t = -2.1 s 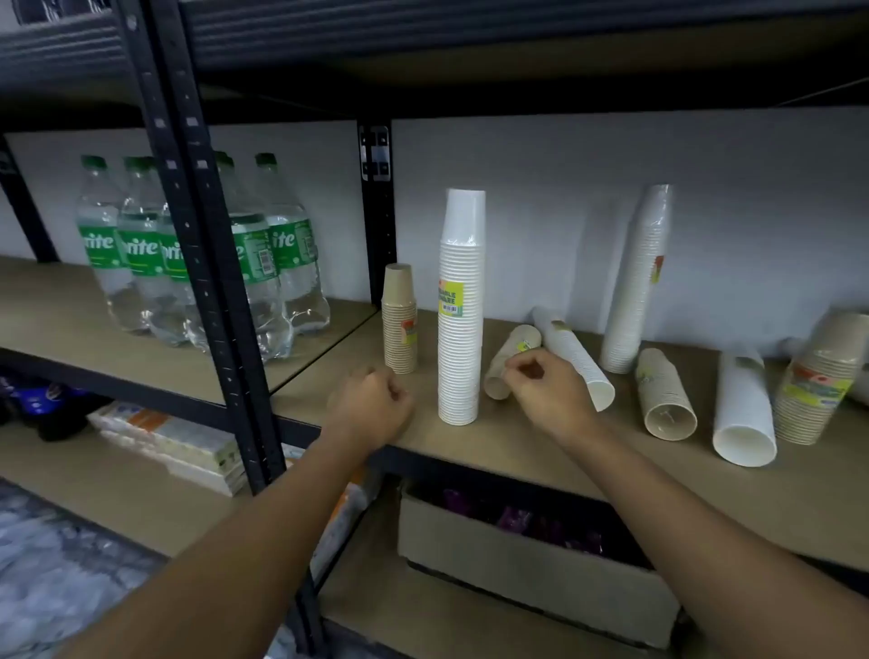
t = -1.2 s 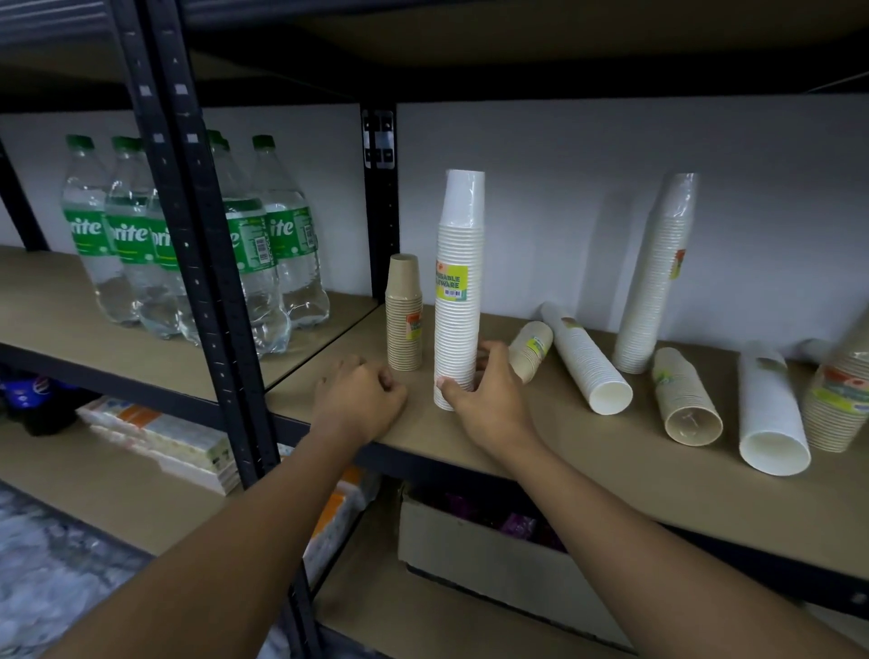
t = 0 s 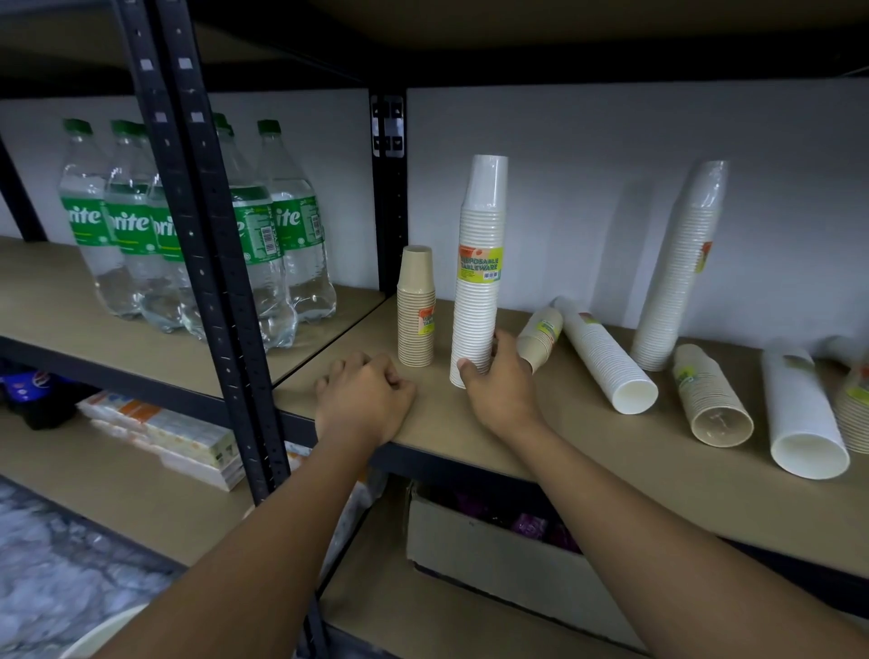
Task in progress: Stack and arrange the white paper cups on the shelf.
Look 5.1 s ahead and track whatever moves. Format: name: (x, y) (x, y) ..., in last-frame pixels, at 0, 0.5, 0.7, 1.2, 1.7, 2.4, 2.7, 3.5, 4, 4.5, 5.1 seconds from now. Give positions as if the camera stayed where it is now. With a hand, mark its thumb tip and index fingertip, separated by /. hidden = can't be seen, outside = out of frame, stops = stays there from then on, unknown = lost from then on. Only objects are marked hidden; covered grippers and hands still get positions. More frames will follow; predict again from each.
short brown paper cup stack: (539, 337) (539, 337) (539, 337) (536, 337) (583, 378) outside outside outside outside outside outside
left hand: (404, 379)/(395, 383) (406, 381)/(397, 384) (423, 379)/(414, 383) (445, 382)/(434, 394) (485, 419)/(474, 432) (745, 455)/(722, 458) (749, 469)/(737, 478) (744, 471)/(725, 477) (748, 476)/(729, 481) (621, 446)/(608, 451) (523, 405)/(510, 409)
right hand: (465, 358)/(488, 331) (483, 362)/(505, 338) (528, 339)/(542, 333) (516, 340)/(556, 331) (580, 371)/(610, 343) outside outside outside outside (843, 375)/outside (602, 332)/(624, 327)

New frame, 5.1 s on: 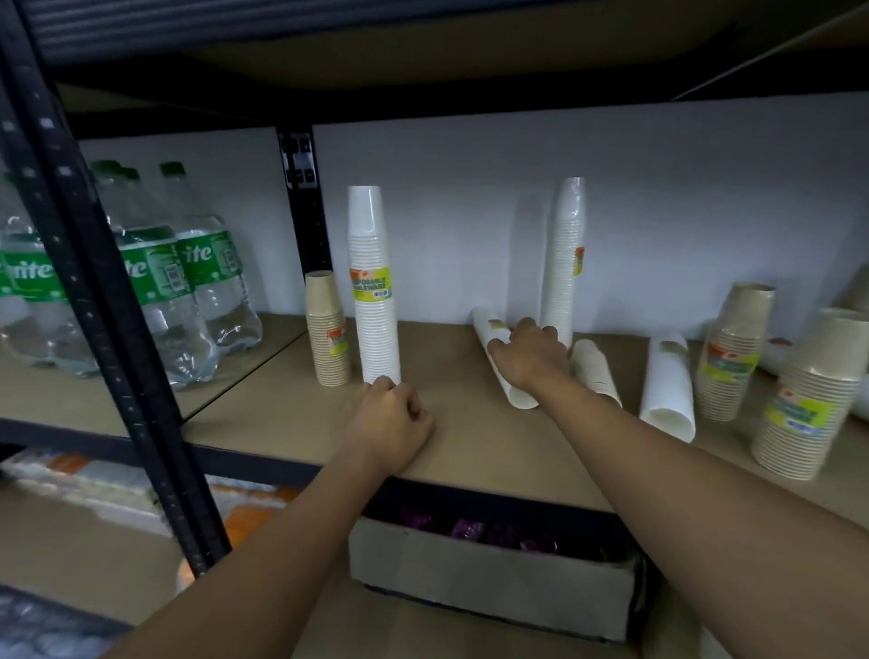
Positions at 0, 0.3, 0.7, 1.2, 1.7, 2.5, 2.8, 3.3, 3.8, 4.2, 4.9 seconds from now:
tall white paper cup stack: (502, 353) (499, 351) (491, 329) (457, 300) (449, 307) (420, 296) stops
left hand: (425, 411)/(416, 416) (423, 407)/(413, 414) (411, 412)/(404, 421) (367, 415)/(357, 427) (367, 415)/(357, 428) (345, 401)/(337, 408) (346, 401)/(336, 407) (347, 400)/(337, 407) (346, 401)/(337, 409) (384, 409)/(374, 420) (520, 404)/(511, 406)
right hand: (496, 336)/(520, 330) (496, 346)/(519, 338) (483, 343)/(510, 319) (432, 364)/(494, 308) (423, 397)/(463, 343) (405, 378)/(435, 338) (402, 376)/(432, 338) (402, 375)/(432, 337) (400, 377)/(434, 339) (448, 365)/(476, 344) (552, 305)/(586, 286)

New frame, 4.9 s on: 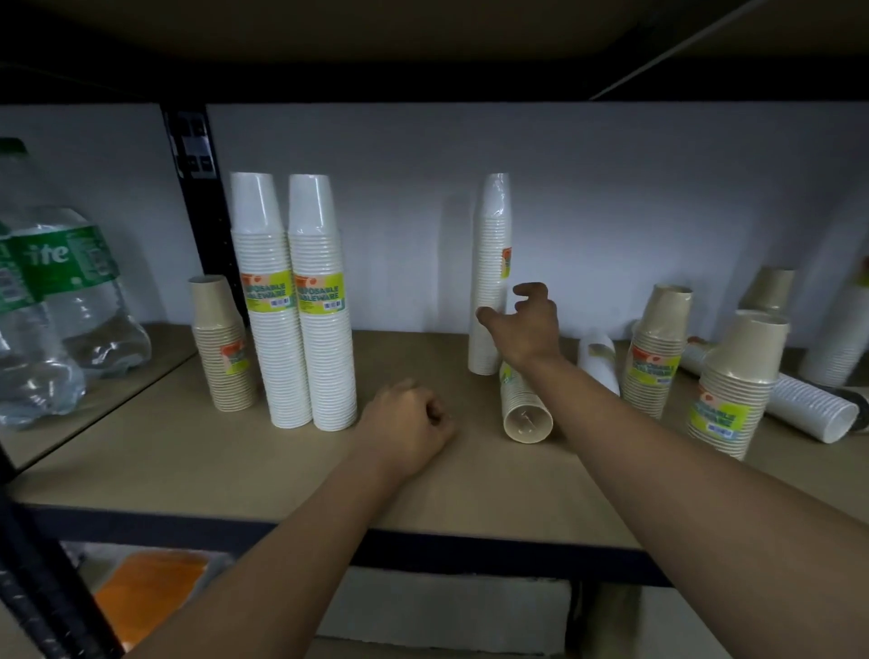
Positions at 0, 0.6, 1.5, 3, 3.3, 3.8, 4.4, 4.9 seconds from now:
tall white paper cup stack: (490, 273) (475, 271) (381, 309) (374, 303) stops
tall white paper cup stack: (599, 361) (599, 361) (599, 361) (599, 361) (599, 361) (599, 361) (599, 361) (601, 385)
left hand: (449, 420)/(439, 423) (442, 418)/(433, 421) (279, 450)/(260, 469) (281, 450)/(269, 463) (280, 449)/(271, 462) (281, 450)/(268, 466) (427, 444)/(417, 452) (480, 449)/(469, 456)
right hand: (480, 310)/(514, 289) (465, 316)/(495, 294) (367, 367)/(402, 339) (365, 407)/(395, 365) (371, 406)/(396, 364) (371, 406)/(398, 363) (534, 372)/(543, 368) (575, 388)/(602, 373)

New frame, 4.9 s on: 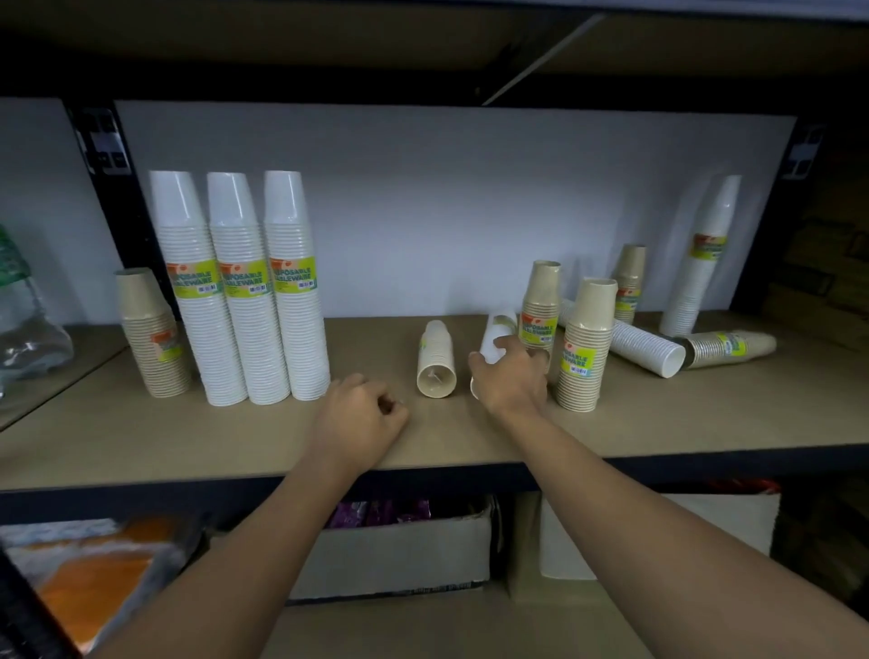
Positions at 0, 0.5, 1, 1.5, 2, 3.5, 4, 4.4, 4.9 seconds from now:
tall white paper cup stack: (496, 345) (492, 323) (426, 274) (388, 289) (373, 300) (193, 306) (196, 303) (200, 301) (177, 299)
left hand: (397, 404)/(390, 412) (392, 407)/(387, 411) (324, 414)/(323, 422) (293, 427)/(286, 436) (292, 430)/(283, 438) (138, 429)/(131, 433) (135, 428)/(130, 432) (135, 428)/(130, 430) (128, 436)/(124, 438)
right hand: (474, 349)/(498, 337) (482, 337)/(494, 323) (410, 328)/(425, 292) (367, 380)/(375, 336) (345, 402)/(393, 339) (175, 407)/(227, 355) (175, 409)/(225, 359) (181, 405)/(229, 356) (155, 391)/(196, 358)

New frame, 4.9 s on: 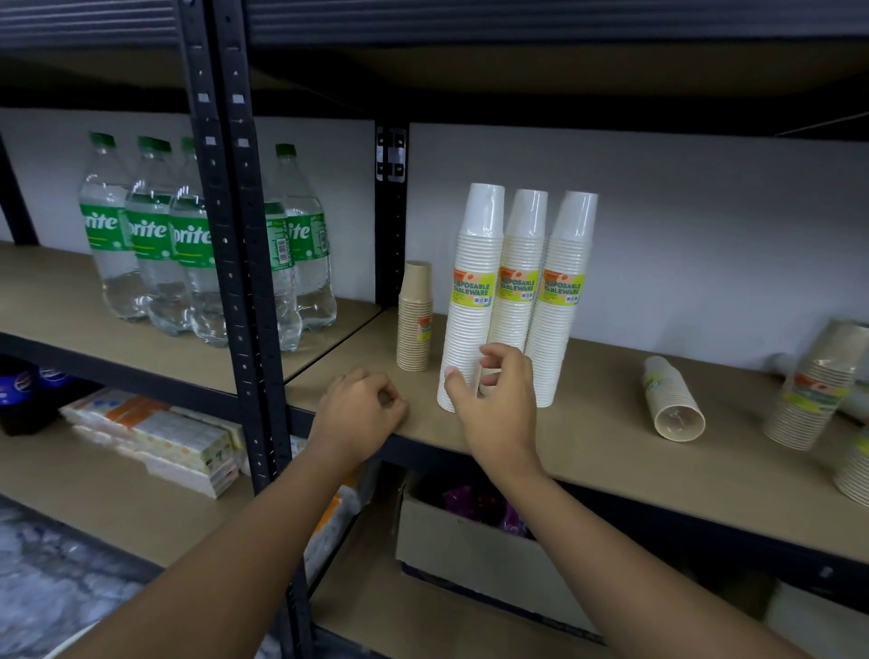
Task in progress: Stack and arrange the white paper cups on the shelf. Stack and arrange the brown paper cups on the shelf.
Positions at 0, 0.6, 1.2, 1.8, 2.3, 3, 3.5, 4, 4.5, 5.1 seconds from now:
short brown paper cup stack: (414, 317) (414, 317) (408, 309) (384, 317) (458, 367) (829, 423) (766, 399) stops
left hand: (402, 397)/(395, 398) (361, 377)/(358, 375) (367, 376)/(362, 375) (361, 380)/(352, 387) (404, 403)/(398, 400) (653, 442)/(640, 440) (638, 439)/(628, 441) (691, 464)/(679, 462) outside outside
right hand: (450, 367)/(481, 347) (369, 330)/(396, 299) (395, 334)/(419, 303) (376, 341)/(394, 310) (447, 396)/(478, 361) (812, 449)/outside (752, 425)/(813, 395) (808, 453)/(836, 443) outside outside

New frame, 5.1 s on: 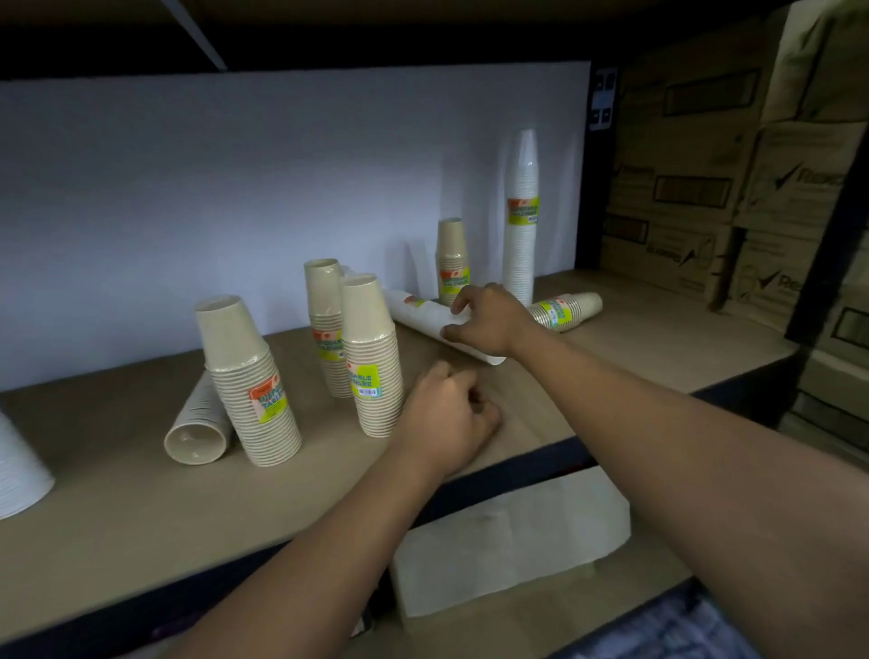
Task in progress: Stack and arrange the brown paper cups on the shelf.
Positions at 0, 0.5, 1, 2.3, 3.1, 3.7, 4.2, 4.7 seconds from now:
tall white paper cup stack: (432, 319) (444, 317) (467, 293) (44, 396) (39, 362) (19, 371) outside outside
left hand: (491, 402)/(474, 406) (493, 414)/(477, 416) (416, 458)/(408, 458) outside outside outside outside outside
right hand: (443, 332)/(453, 310) (465, 343)/(474, 318) (488, 348)/(511, 317) (68, 460)/(114, 402) (42, 466)/(91, 373) (7, 513)/(85, 404) outside outside

